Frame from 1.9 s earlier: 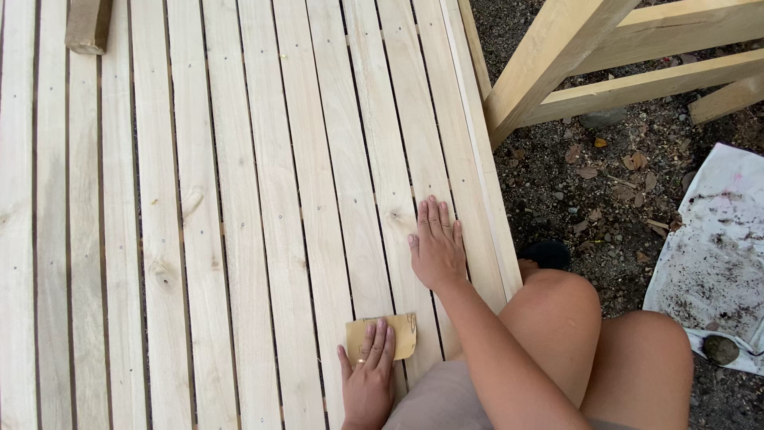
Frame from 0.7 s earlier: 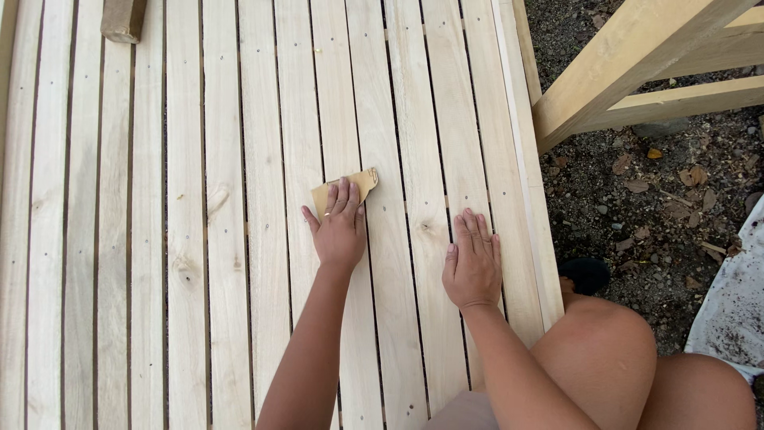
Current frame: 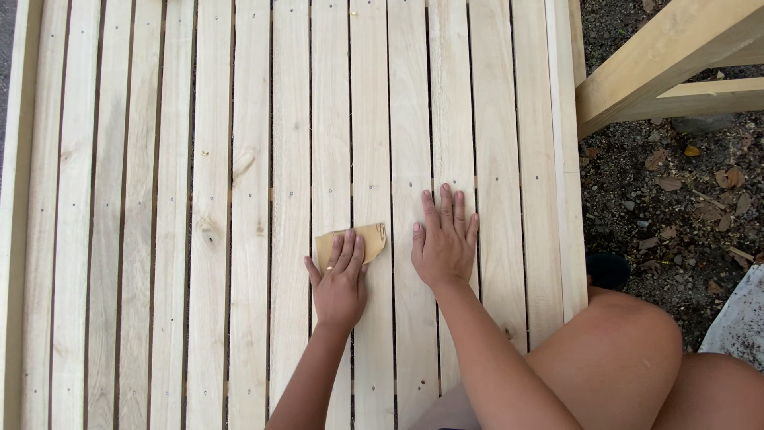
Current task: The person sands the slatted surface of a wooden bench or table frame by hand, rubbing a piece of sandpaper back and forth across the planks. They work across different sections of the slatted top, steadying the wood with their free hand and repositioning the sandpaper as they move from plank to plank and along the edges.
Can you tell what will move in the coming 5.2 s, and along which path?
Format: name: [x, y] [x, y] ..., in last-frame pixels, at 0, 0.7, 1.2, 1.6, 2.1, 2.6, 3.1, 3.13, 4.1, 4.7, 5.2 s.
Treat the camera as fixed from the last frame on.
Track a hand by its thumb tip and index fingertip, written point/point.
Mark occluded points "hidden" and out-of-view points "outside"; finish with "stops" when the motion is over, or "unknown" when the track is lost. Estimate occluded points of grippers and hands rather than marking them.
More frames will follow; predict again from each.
tan and black sandpaper piece: [351, 245] [368, 289] [368, 110] [355, 353] [337, 187] [319, 234] [317, 308] [319, 337] [351, 403] [345, 351] [344, 218]
left hand: [360, 267]/[359, 241] [376, 312]/[377, 283] [383, 121]/[380, 97] [365, 366]/[361, 338] [348, 208]/[346, 182] [332, 251]/[329, 224] [329, 327]/[324, 296] [333, 350]/[327, 320] [366, 413]/[360, 381] [355, 374]/[352, 341] [349, 235]/[347, 214]

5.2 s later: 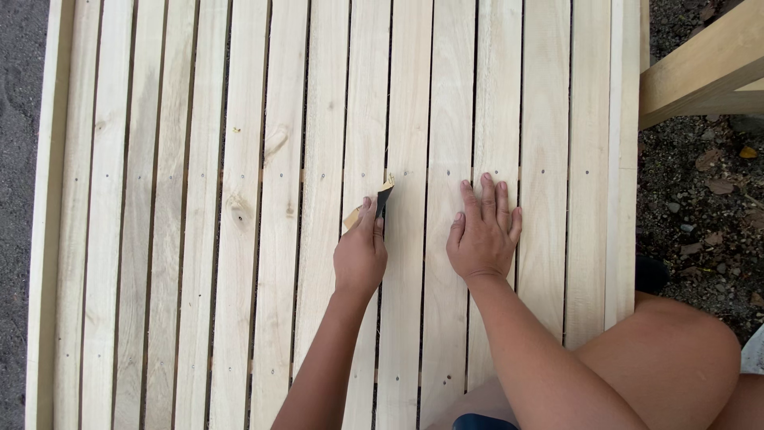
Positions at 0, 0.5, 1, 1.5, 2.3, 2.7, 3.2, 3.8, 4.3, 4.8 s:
tan and black sandpaper piece: [371, 204] [358, 309] [369, 307] [375, 301] [392, 317] [371, 307] [369, 325] [373, 285] [376, 300] [392, 343]
left hand: [376, 223]/[374, 201] [353, 318]/[355, 337] [370, 321]/[361, 334] [373, 317]/[363, 324] [373, 335]/[371, 330] [378, 331]/[367, 349] [375, 339]/[367, 353] [375, 311]/[365, 325] [357, 317]/[354, 323] [366, 365]/[367, 363]

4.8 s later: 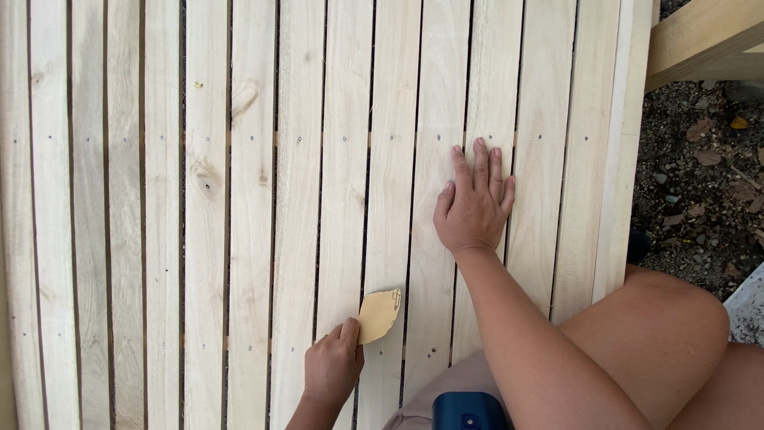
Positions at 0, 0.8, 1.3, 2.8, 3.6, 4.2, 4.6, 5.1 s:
tan and black sandpaper piece: [377, 315] [382, 256] [374, 264] [362, 294] [365, 292] [356, 286] [355, 289] [355, 307]
left hand: [351, 337]/[352, 335] [376, 288]/[373, 296] [379, 282]/[372, 295] [367, 308]/[364, 312] [361, 303]/[366, 288] [361, 300]/[358, 300] [362, 294]/[360, 289] [365, 305]/[355, 296]
right hand: [452, 187]/[460, 148] [417, 261]/[416, 207] [415, 283]/[413, 211] [406, 291]/[404, 213] stops

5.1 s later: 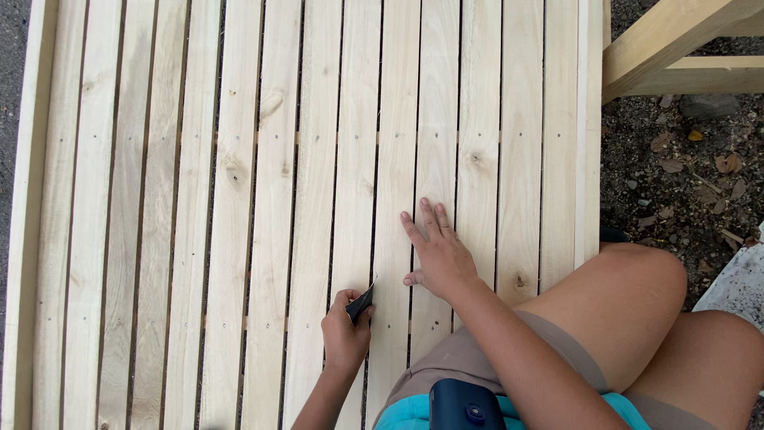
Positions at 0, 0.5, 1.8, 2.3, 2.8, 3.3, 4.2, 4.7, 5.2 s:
tan and black sandpaper piece: [361, 302] [365, 288] [376, 281] [349, 186] [430, 183] [422, 209] [411, 156] [419, 141] [454, 69]
left hand: [370, 300]/[360, 292] [374, 292]/[363, 285] [381, 290]/[371, 286] [367, 200]/[352, 194] [386, 199]/[385, 202] [341, 128]/[316, 107] [346, 133]/[320, 106] [345, 132]/[318, 105] [344, 143]/[317, 115]

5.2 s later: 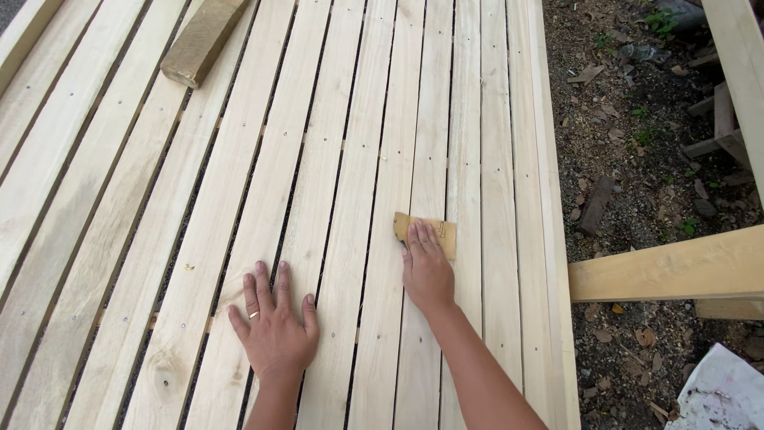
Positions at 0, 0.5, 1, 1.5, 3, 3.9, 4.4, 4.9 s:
tan and black sandpaper piece: [425, 235] [401, 354] [398, 158] [381, 305] [359, 322] [381, 256] [386, 324] [372, 162]
left hand: [306, 299]/[280, 265] [308, 300]/[281, 265] [312, 302]/[286, 270] [302, 304]/[287, 270] [301, 304]/[287, 269] [308, 300]/[295, 268] stops
right hand: [406, 249]/[412, 225] [389, 375]/[387, 349] [382, 165]/[381, 147] [377, 332]/[372, 309] [356, 345]/[344, 322] [376, 278]/[368, 255] [382, 350]/[374, 321] [355, 171]/[357, 150]

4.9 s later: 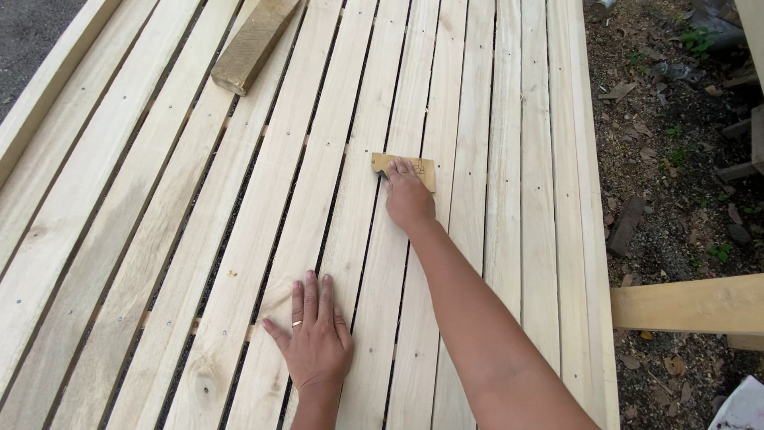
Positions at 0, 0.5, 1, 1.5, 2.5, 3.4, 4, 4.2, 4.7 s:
tan and black sandpaper piece: [403, 172] [399, 343] [394, 239] [422, 247] [459, 235] [478, 244] [463, 413] [476, 296] [472, 283]
left hand: [333, 308]/[325, 276] [330, 307]/[321, 274] [326, 305]/[317, 274] [316, 304]/[304, 274] [383, 320]/[385, 286] [380, 327]/[382, 289] [385, 319]/[386, 286] stops
right hand: [387, 180]/[389, 159] [393, 368]/[387, 340] [385, 264]/[383, 242] [410, 262]/[412, 241] [443, 247]/[446, 224] [465, 257]/[466, 233] [453, 425]/[447, 395] [463, 313]/[464, 289] [459, 307]/[460, 281]

